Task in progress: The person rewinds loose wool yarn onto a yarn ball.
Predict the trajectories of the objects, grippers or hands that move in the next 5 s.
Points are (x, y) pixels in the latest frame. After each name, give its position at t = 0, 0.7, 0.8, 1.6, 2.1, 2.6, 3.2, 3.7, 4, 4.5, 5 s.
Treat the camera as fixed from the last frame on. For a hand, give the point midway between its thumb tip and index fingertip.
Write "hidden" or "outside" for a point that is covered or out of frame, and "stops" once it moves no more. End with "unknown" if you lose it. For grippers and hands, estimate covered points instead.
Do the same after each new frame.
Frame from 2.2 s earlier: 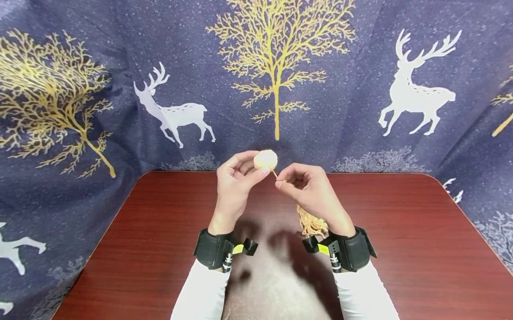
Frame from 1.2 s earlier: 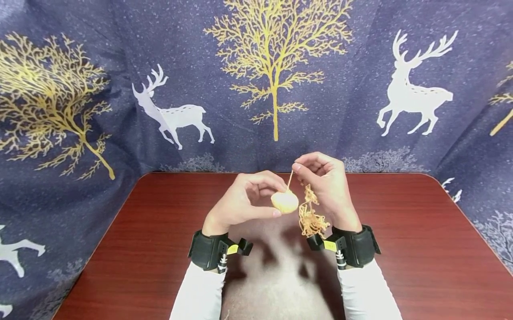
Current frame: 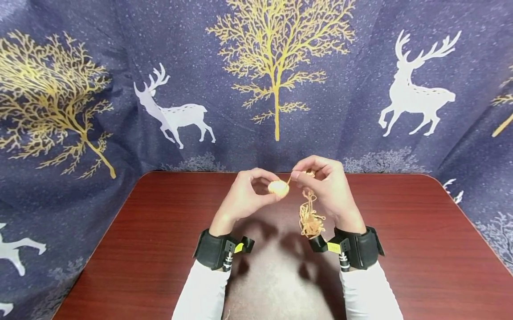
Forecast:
pale orange yarn ball: (278, 188) (274, 174) (271, 166) (278, 197) (279, 186) (271, 169) (285, 210) (275, 180) (271, 167) (279, 199) (277, 189)
left hand: (280, 190) (270, 176) (266, 169) (280, 199) (276, 188) (271, 171) (283, 210) (270, 181) (268, 169) (279, 200) (272, 188)
right hand: (292, 174) (284, 176) (279, 181) (296, 168) (284, 176) (277, 186) (295, 168) (280, 181) (276, 185) (292, 173) (282, 179)

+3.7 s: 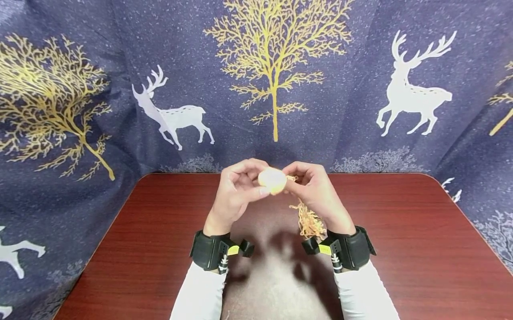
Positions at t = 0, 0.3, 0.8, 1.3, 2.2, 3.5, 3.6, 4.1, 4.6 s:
pale orange yarn ball: (273, 180) (268, 167) (277, 199) (274, 189) (273, 193) (259, 161) (259, 161) (260, 160) (280, 204)
tangle of loose orange yarn: (310, 221) (310, 224) (308, 219) (309, 220) (308, 220) (307, 224) (307, 224) (305, 225) (297, 221)
left hand: (268, 181) (266, 170) (277, 200) (270, 188) (271, 193) (254, 160) (252, 159) (257, 161) (280, 201)
right hand: (278, 181) (274, 186) (290, 174) (280, 179) (283, 177) (272, 182) (272, 182) (269, 184) (288, 177)

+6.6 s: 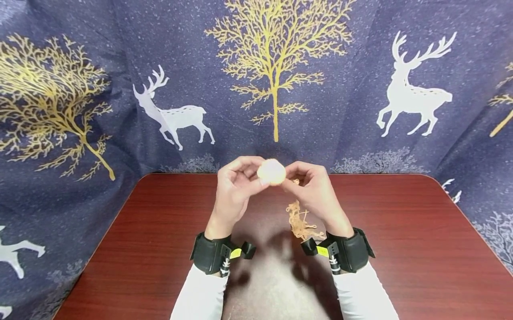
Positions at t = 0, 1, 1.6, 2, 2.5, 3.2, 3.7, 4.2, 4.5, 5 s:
pale orange yarn ball: (272, 172) (282, 208) (274, 170) (270, 167) (277, 195) (269, 166) (267, 170) (280, 207) (284, 195) (267, 164)
tangle of loose orange yarn: (301, 221) (303, 219) (302, 220) (301, 221) (294, 215) (293, 214) (293, 218) (302, 212) (303, 210) (290, 219)
left hand: (266, 173) (280, 208) (267, 171) (266, 169) (275, 196) (260, 167) (265, 171) (279, 205) (279, 195) (264, 165)
right hand: (278, 180) (299, 165) (281, 177) (276, 184) (296, 168) (281, 178) (278, 179) (301, 163) (292, 167) (278, 186)

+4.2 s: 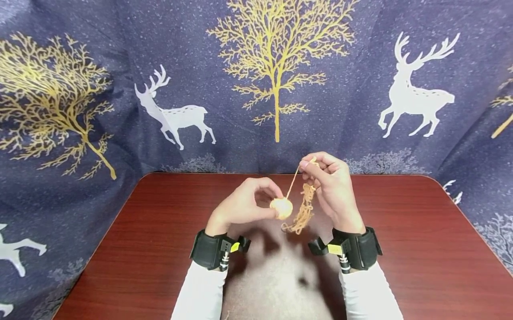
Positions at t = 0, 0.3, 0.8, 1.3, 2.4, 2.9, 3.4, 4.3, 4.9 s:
pale orange yarn ball: (281, 208) (285, 196) (268, 165) (275, 190) (271, 170) (271, 172) (268, 166) (266, 169) (287, 200)
tangle of loose orange yarn: (303, 212) (304, 211) (291, 219) (299, 217) (293, 222) (294, 221) (293, 222) (294, 222) (305, 214)
left hand: (279, 206) (280, 195) (265, 166) (273, 191) (266, 170) (270, 170) (261, 161) (268, 164) (291, 197)
right hand: (303, 164) (293, 167) (278, 186) (295, 169) (276, 187) (278, 185) (278, 185) (277, 186) (295, 174)

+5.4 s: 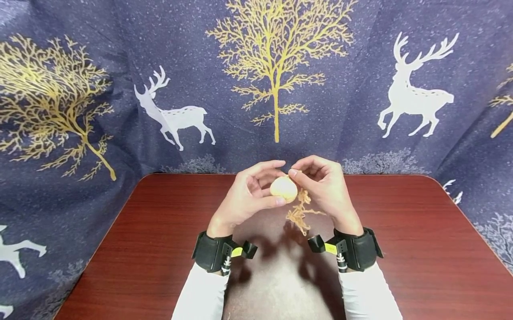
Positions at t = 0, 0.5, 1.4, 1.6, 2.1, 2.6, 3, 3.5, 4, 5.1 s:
pale orange yarn ball: (284, 189) (265, 167) (264, 162) (263, 162) (266, 166) (284, 199) (278, 186) (265, 163) (278, 192) (215, 148)
tangle of loose orange yarn: (300, 213) (294, 216) (292, 218) (291, 218) (289, 219) (307, 210) (304, 210) (294, 211) (300, 208) (319, 209)
left hand: (285, 185) (262, 161) (259, 159) (256, 162) (262, 164) (283, 198) (273, 181) (262, 163) (277, 190) (209, 146)
right hand: (291, 172) (280, 180) (276, 183) (275, 184) (277, 182) (290, 178) (285, 178) (277, 185) (287, 181) (313, 185)

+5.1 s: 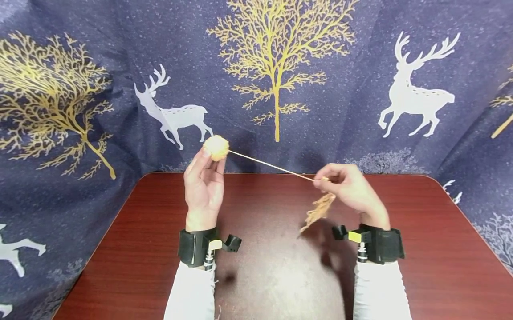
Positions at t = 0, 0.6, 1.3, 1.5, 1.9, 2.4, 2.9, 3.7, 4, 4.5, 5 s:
pale orange yarn ball: (216, 148) (234, 150) (266, 162) (262, 159) (255, 155) (259, 156) (273, 176) (289, 195) (276, 174) (266, 168) (283, 203)
tangle of loose orange yarn: (320, 209) (354, 216) (330, 208) (323, 211) (316, 218) (308, 228) (319, 220) (311, 225) (308, 225) (301, 222) (310, 211)
left hand: (210, 145) (225, 149) (257, 158) (254, 157) (248, 155) (256, 157) (274, 178) (285, 197) (272, 181) (267, 173) (280, 206)
right hand: (314, 185) (338, 198) (271, 174) (274, 172) (274, 179) (273, 185) (286, 176) (291, 174) (282, 183) (283, 184) (292, 175)

